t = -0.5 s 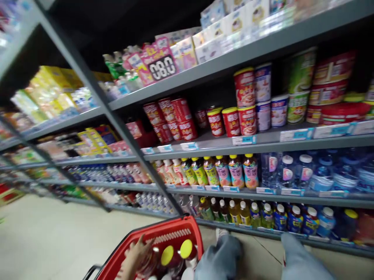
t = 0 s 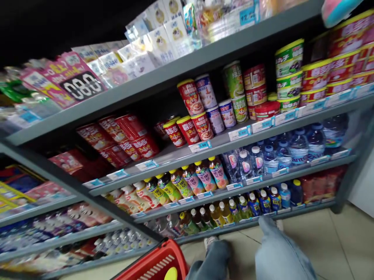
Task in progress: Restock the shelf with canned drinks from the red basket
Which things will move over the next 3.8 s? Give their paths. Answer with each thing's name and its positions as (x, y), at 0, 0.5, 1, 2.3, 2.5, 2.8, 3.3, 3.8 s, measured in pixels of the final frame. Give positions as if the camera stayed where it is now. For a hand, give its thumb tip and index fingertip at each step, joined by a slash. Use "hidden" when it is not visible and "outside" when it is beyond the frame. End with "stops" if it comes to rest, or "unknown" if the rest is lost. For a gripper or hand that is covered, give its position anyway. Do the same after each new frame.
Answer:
short red can with red lid: outside (153, 253) (222, 199) (226, 205) (225, 208) stops

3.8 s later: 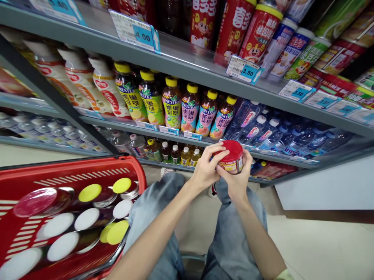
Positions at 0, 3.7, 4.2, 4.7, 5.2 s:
short red can with red lid: (230, 157) (297, 154) outside outside outside
left hand: (222, 164)/(231, 152) (292, 167)/(291, 133) outside/(373, 46) unknown

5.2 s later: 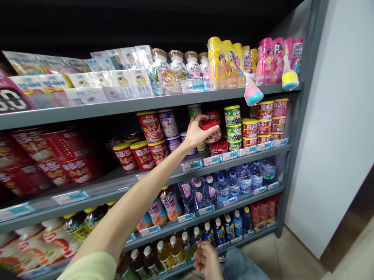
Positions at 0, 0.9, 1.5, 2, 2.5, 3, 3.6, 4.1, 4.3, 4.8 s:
short red can with red lid: (211, 131) (219, 136) (217, 137) (218, 138) (215, 141) hidden hidden hidden hidden hidden
left hand: (218, 127)/(210, 120) (227, 133)/(219, 128) (223, 146)/(209, 127) (224, 147)/(209, 126) (212, 157)/(206, 139) outside outside outside outside outside
right hand: (202, 243)/(199, 247) (200, 245)/(198, 248) (199, 243)/(198, 248) (198, 249)/(198, 251) (197, 252)/(198, 251) (184, 264)/(188, 258) outside outside outside outside

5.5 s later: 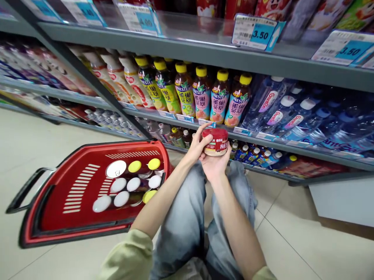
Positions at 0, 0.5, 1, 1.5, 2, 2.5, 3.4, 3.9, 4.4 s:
short red can with red lid: (215, 142) (196, 142) (202, 141) (222, 140) (222, 143) (228, 145) (229, 146) (228, 147) (228, 148)
left hand: (212, 135)/(212, 124) (198, 136)/(195, 128) (206, 134)/(201, 126) (218, 132)/(217, 128) (211, 137)/(218, 126) (221, 146)/(222, 131) (220, 147)/(223, 132) (218, 147)/(223, 131) (217, 146)/(223, 133)
right hand: (227, 142)/(212, 140) (212, 140)/(197, 141) unknown

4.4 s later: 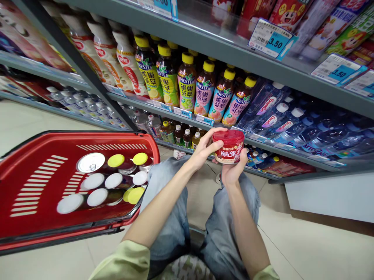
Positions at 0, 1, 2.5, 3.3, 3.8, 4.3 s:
short red can with red lid: (228, 146) (231, 149) (236, 152) (236, 142) (225, 139) (222, 149)
left hand: (221, 143)/(226, 131) (226, 147)/(229, 134) (222, 142)/(226, 137) (230, 155)/(227, 127) (227, 153)/(218, 125) (210, 155)/(225, 138)
right hand: (241, 148)/(228, 140) (244, 143)/(219, 148) (237, 145)/(223, 153) (246, 144)/(229, 140) (219, 146)/(234, 134) (217, 146)/(226, 138)

